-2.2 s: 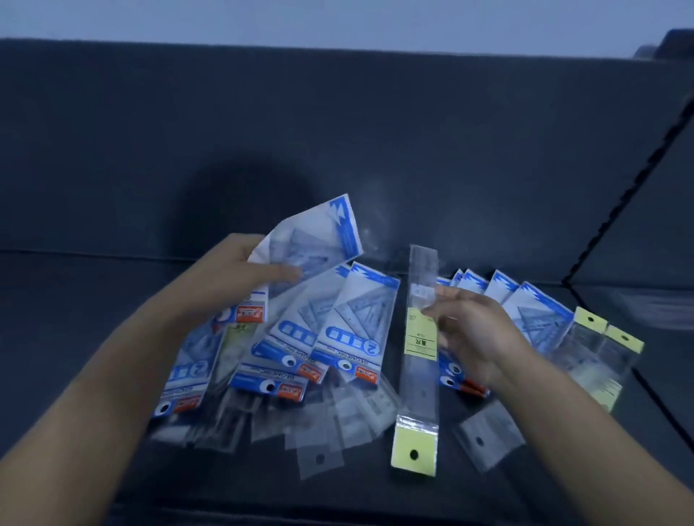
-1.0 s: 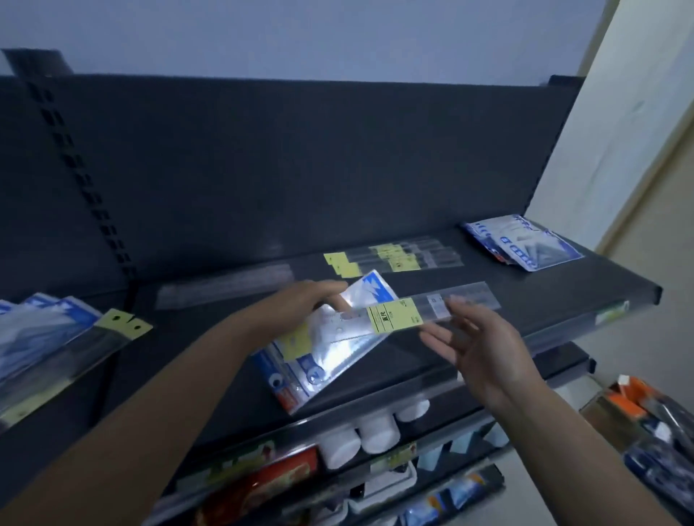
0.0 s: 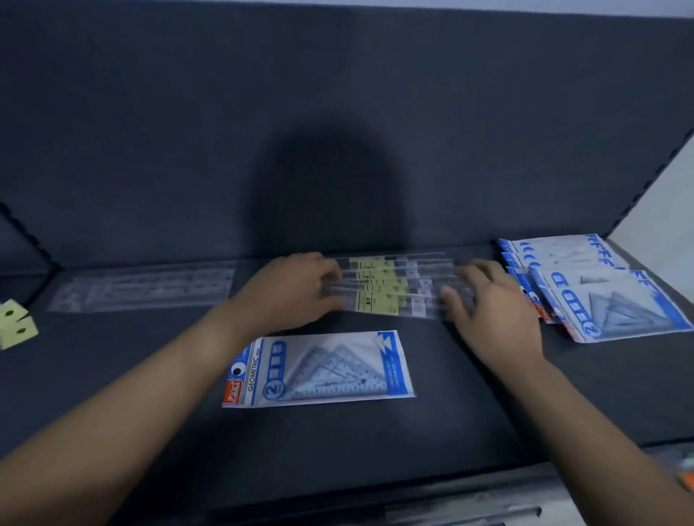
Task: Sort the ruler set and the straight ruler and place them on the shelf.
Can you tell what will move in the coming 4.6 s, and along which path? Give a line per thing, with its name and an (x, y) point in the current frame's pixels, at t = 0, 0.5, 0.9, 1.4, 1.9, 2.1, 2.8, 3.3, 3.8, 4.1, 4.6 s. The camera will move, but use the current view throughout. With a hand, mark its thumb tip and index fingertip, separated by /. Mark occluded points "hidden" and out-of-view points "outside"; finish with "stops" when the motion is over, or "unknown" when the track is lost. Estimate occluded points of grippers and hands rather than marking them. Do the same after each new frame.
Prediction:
blue triangle ruler set pack: (320, 369) (326, 379) (564, 333) (629, 322) (616, 327) stops
left hand: (349, 303)/(339, 287) (321, 365)/(307, 351) (545, 309)/(539, 306) (591, 309)/(557, 275) (350, 456)/(241, 407) outside outside outside outside outside outside
right hand: (446, 286)/(455, 271) (378, 357)/(392, 357) (621, 302)/(625, 306) (660, 303)/(652, 286) (427, 413)/(389, 344) outside outside outside outside outside outside

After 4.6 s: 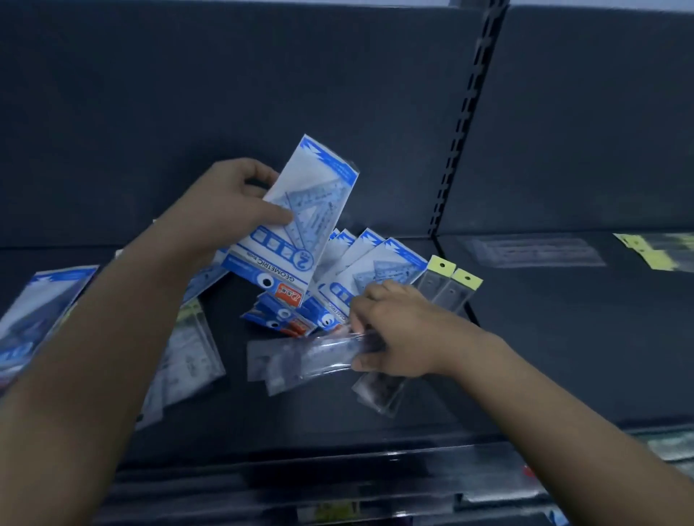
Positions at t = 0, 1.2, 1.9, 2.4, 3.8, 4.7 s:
blue triangle ruler set pack: (295, 220) (470, 215) outside outside hidden hidden
straight ruler in clear sleeve: (331, 358) (539, 254) (554, 267) stops
straight ruler in clear sleeve: (262, 358) (262, 358) (262, 358) (262, 358) (262, 358) (335, 345)
left hand: (290, 218)/(284, 192) (470, 205)/(474, 211) outside outside (609, 481)/(499, 446) (345, 287)/(328, 272)
right hand: (348, 360)/(358, 328) (555, 254)/(546, 252) outside outside (658, 415)/(598, 355) (379, 324)/(382, 309)

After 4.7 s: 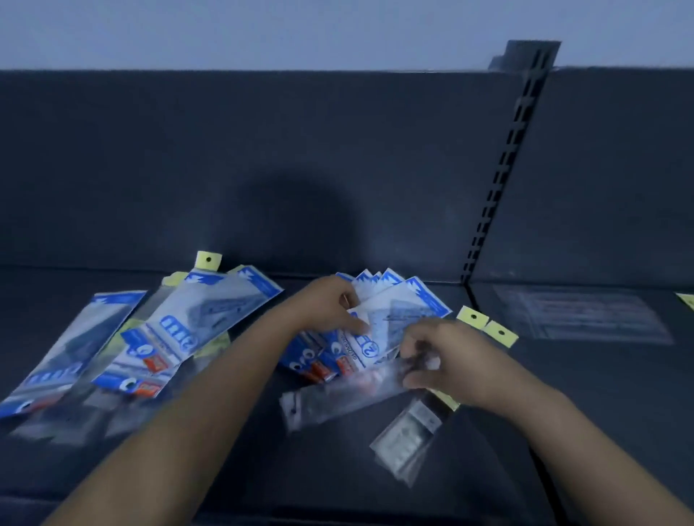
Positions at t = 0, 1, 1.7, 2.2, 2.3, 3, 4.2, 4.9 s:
blue triangle ruler set pack: (390, 320) (562, 293) (672, 291) outside outside outside stops
straight ruler in clear sleeve: (356, 392) outside (594, 335) stops
blue triangle ruler set pack: hidden (315, 313) (315, 313) hidden hidden hidden (345, 317) (369, 278)
straight ruler with yellow label: (442, 401) hidden hidden hidden hidden hidden (451, 387) (401, 377)
left hand: (370, 331)/(354, 314) (598, 302)/(598, 262) outside outside outside outside (361, 352)/(335, 324) (358, 275)/(347, 272)
right hand: (402, 377)/(406, 362) outside outside outside outside outside (440, 409)/(424, 376) (395, 382)/(395, 375)

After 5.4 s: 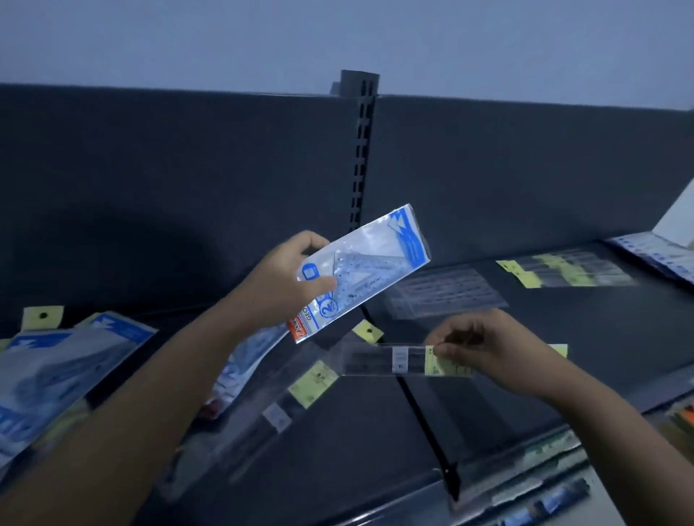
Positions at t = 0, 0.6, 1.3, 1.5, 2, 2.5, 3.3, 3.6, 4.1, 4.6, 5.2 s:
blue triangle ruler set pack: (358, 273) (562, 241) (558, 219) (557, 217) (579, 226) (601, 231) outside outside stops
straight ruler with yellow label: (447, 361) (650, 309) (603, 273) (623, 276) (625, 276) (578, 284) (584, 283) stops
left hand: (332, 281)/(333, 264) (579, 237)/(579, 244) (568, 216)/(571, 218) (572, 211)/(568, 215) (588, 220)/(585, 222) (602, 225)/(607, 228) outside outside outside outside/(556, 513) (109, 465)/(26, 457)
right hand: (434, 351)/(429, 355) (645, 302)/(647, 303) (618, 260)/(604, 254) (633, 251)/(624, 248) (656, 255)/(658, 243) (622, 271)/(632, 267) outside outside outside (663, 472)/(647, 459) (185, 429)/(158, 398)

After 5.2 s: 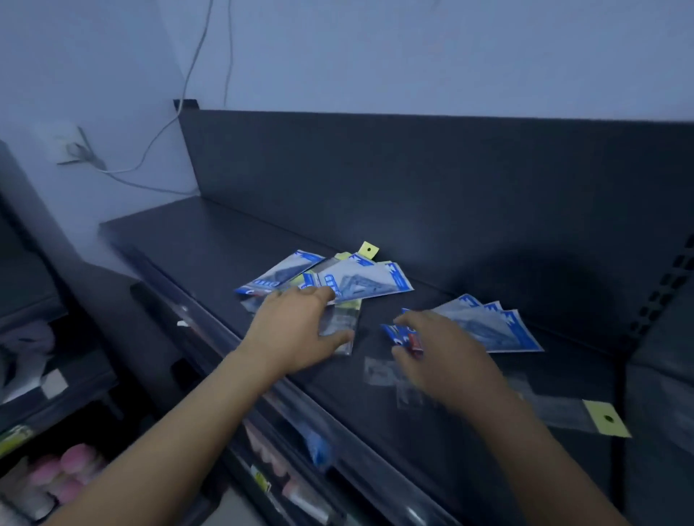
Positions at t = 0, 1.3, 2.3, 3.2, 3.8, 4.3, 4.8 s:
blue triangle ruler set pack: (356, 282) (348, 263) outside outside hidden hidden hidden
straight ruler with yellow label: hidden (387, 327) outside outside hidden hidden hidden
left hand: (353, 330)/(332, 301) (349, 265)/(364, 257) outside outside unknown
right hand: (392, 344)/(390, 317) (405, 331)/(406, 343) outside unknown

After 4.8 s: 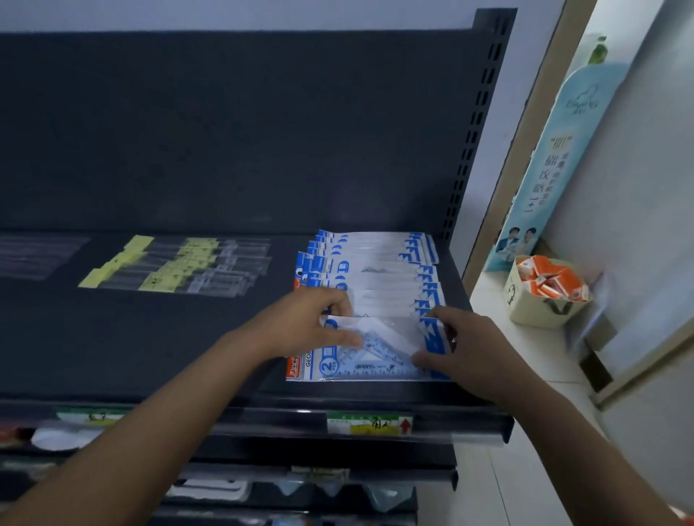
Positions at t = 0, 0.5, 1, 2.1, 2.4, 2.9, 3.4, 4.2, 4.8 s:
blue triangle ruler set pack: (369, 349) (352, 341) stops
blue triangle ruler set pack: outside outside outside outside outside outside outside outside (6, 277)
straight ruler with yellow label: outside outside outside outside outside outside outside outside (88, 310)
left hand: (365, 345)/(345, 327) (338, 317)/(317, 273) outside outside outside outside outside outside (10, 252)/(8, 260)
right hand: (407, 354)/(416, 317) (353, 336)/(369, 269) outside outside outside outside outside outside (109, 302)/(87, 295)

